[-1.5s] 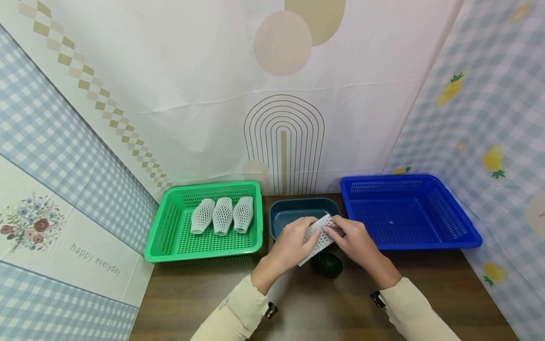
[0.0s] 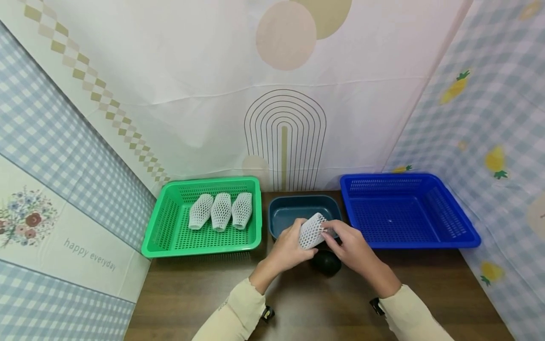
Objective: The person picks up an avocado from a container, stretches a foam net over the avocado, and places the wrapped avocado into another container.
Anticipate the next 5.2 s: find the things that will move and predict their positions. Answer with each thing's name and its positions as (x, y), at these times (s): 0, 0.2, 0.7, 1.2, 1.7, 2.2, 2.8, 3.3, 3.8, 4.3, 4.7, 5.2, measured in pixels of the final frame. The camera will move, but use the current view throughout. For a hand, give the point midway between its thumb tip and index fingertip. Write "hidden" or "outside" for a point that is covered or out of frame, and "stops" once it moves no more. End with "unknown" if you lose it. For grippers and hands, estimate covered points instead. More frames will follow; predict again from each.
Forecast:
white foam net sleeve: (312, 232) (311, 230) (302, 228) (300, 227) (300, 227) (301, 229) (302, 230) (307, 231) (309, 234) (310, 237) stops
dark green avocado: (326, 262) (326, 262) (324, 261) (323, 260) (328, 256) (334, 240) (336, 223) (326, 227) (322, 233) (316, 236) stops
left hand: (315, 234) (310, 233) (302, 230) (300, 230) (300, 230) (301, 230) (302, 231) (306, 231) (309, 234) (315, 236) (310, 236) (312, 239)
right hand: (324, 231) (330, 230) (329, 254) (327, 259) (330, 254) (338, 239) (342, 221) (327, 228) (325, 233) (320, 236) (325, 233) (328, 236)

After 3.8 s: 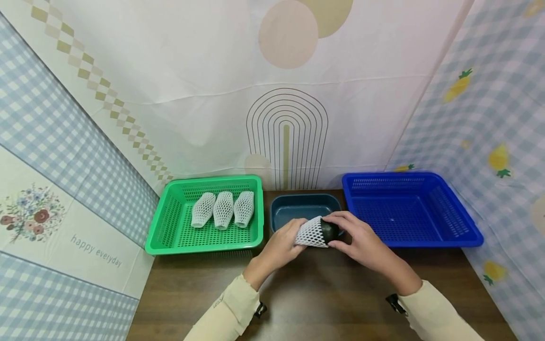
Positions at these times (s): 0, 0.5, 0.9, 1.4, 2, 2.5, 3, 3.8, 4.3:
white foam net sleeve: (311, 232) (311, 236) (311, 235) (314, 235) (313, 236) (283, 222) (234, 202) (196, 190) (187, 194)
dark green avocado: (324, 231) (317, 235) (314, 235) (313, 235) (311, 236) (280, 223) (232, 203) (194, 192) (187, 195)
left hand: (311, 232) (317, 235) (311, 234) (314, 237) (312, 236) (282, 223) (234, 205) (195, 195) (186, 199)
right hand: (327, 232) (321, 234) (326, 232) (330, 234) (323, 237) (312, 226) (278, 242) (259, 250) (260, 250)

